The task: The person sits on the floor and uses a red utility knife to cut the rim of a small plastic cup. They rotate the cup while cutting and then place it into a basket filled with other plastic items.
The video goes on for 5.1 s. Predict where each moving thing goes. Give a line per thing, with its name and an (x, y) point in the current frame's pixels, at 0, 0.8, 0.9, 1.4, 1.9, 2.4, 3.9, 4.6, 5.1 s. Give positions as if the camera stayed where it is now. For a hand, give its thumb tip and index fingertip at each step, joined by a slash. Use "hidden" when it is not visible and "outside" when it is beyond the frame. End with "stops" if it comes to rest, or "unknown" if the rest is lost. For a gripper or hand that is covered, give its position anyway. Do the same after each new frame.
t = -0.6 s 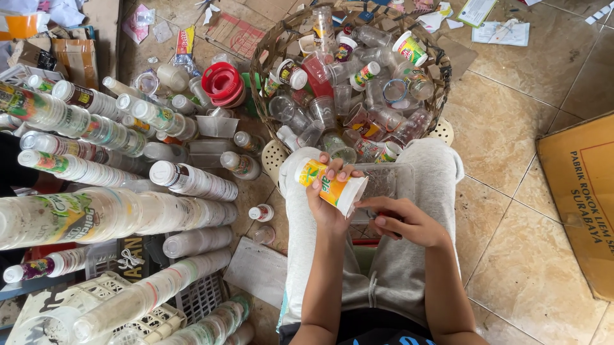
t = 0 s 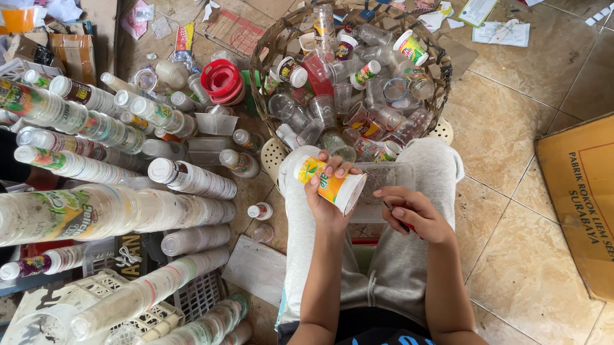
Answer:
yellow and white plastic cup: (332, 184) (332, 183) (332, 183) (331, 184) (329, 184) (328, 182) (354, 179) (361, 179) (370, 181)
red utility knife: (397, 218) (410, 212) (414, 213) (424, 218) (427, 222) (428, 223) (413, 209) (432, 204) (420, 198)
left hand: (310, 179)/(318, 157) (311, 176)/(318, 158) (309, 176)/(318, 157) (308, 177)/(317, 158) (306, 177)/(315, 157) (306, 175)/(315, 157) (336, 171)/(344, 155) (342, 167)/(350, 156) (356, 168)/(364, 162)
right hand: (397, 208)/(377, 194) (413, 193)/(387, 166) (432, 185)/(397, 162) (443, 191)/(417, 172) (444, 197)/(434, 178) (444, 198)/(435, 178) (400, 205)/(396, 193) (415, 202)/(416, 189) (406, 193)/(404, 181)

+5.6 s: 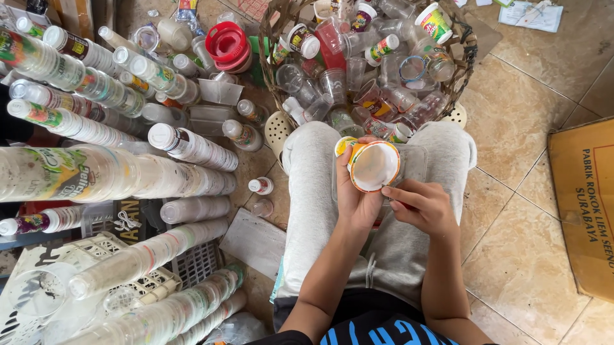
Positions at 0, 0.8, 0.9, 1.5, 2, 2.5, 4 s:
yellow and white plastic cup: (368, 163) (366, 162) (362, 161) (358, 158) (352, 157) (357, 156) (246, 175)
red utility knife: (405, 203) (410, 197) (422, 184) (408, 183) (407, 179) (404, 185) (413, 189)
left hand: (350, 149)/(359, 144) (349, 150)/(355, 143) (346, 148)/(351, 139) (345, 145)/(351, 136) (341, 143)/(346, 135) (345, 142)/(352, 134) (254, 175)/(232, 169)
right hand: (391, 196)/(383, 190) (396, 191)/(392, 182) (408, 177)/(405, 165) (394, 176)/(390, 165) (393, 174)/(388, 159) (389, 178)/(383, 165) (418, 166)/(423, 150)

